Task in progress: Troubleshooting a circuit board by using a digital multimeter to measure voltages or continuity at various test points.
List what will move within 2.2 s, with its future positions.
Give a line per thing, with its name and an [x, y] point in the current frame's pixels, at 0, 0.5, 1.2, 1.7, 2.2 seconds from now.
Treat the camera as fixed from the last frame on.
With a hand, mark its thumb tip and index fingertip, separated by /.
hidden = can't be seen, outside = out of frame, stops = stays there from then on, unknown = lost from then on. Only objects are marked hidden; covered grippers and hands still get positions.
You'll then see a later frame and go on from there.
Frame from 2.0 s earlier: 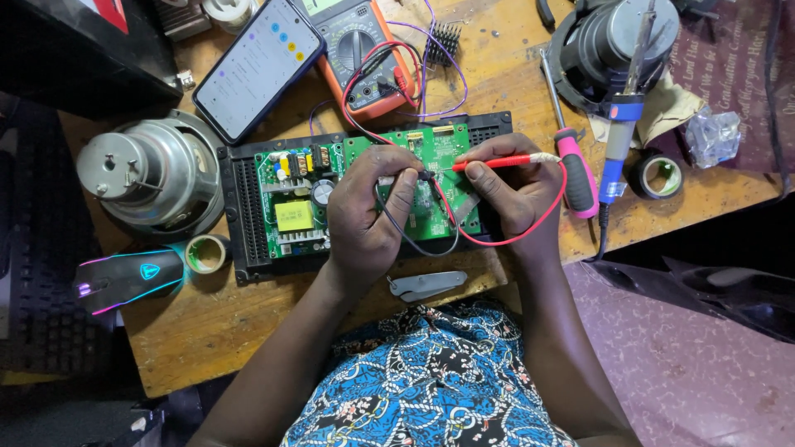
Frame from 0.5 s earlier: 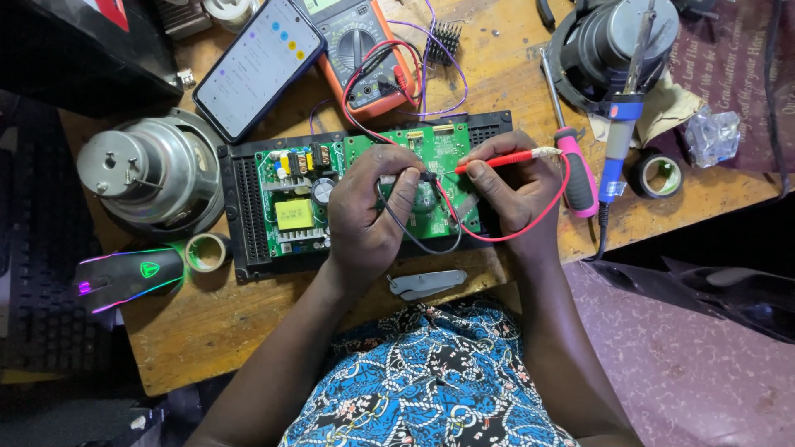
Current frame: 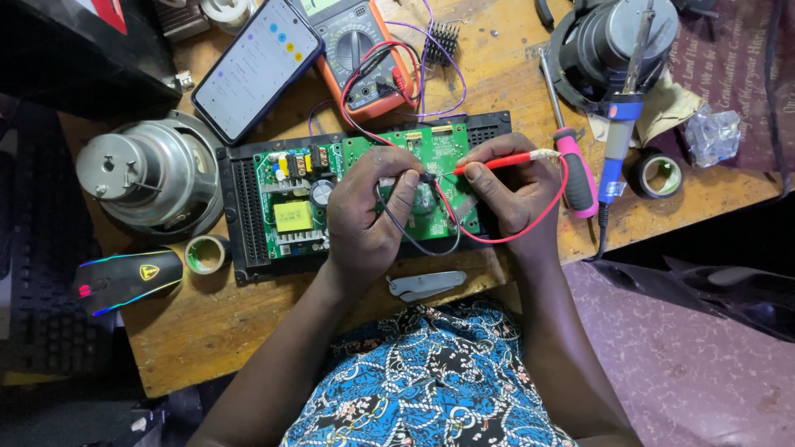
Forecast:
red multimeter probe: [504, 161] [505, 162] [506, 164] [505, 168] [481, 209]
black multimeter probe: [421, 178] [420, 177] [423, 178] [423, 179] [415, 204]
left hand: [408, 170]/[419, 172] [409, 171]/[420, 171] [410, 171]/[421, 170] [414, 173]/[423, 170] [444, 193]/[451, 180]
right hand: [465, 165]/[473, 166] [465, 164]/[475, 165] [466, 167]/[476, 167] [464, 165]/[475, 160] [484, 225]/[460, 192]

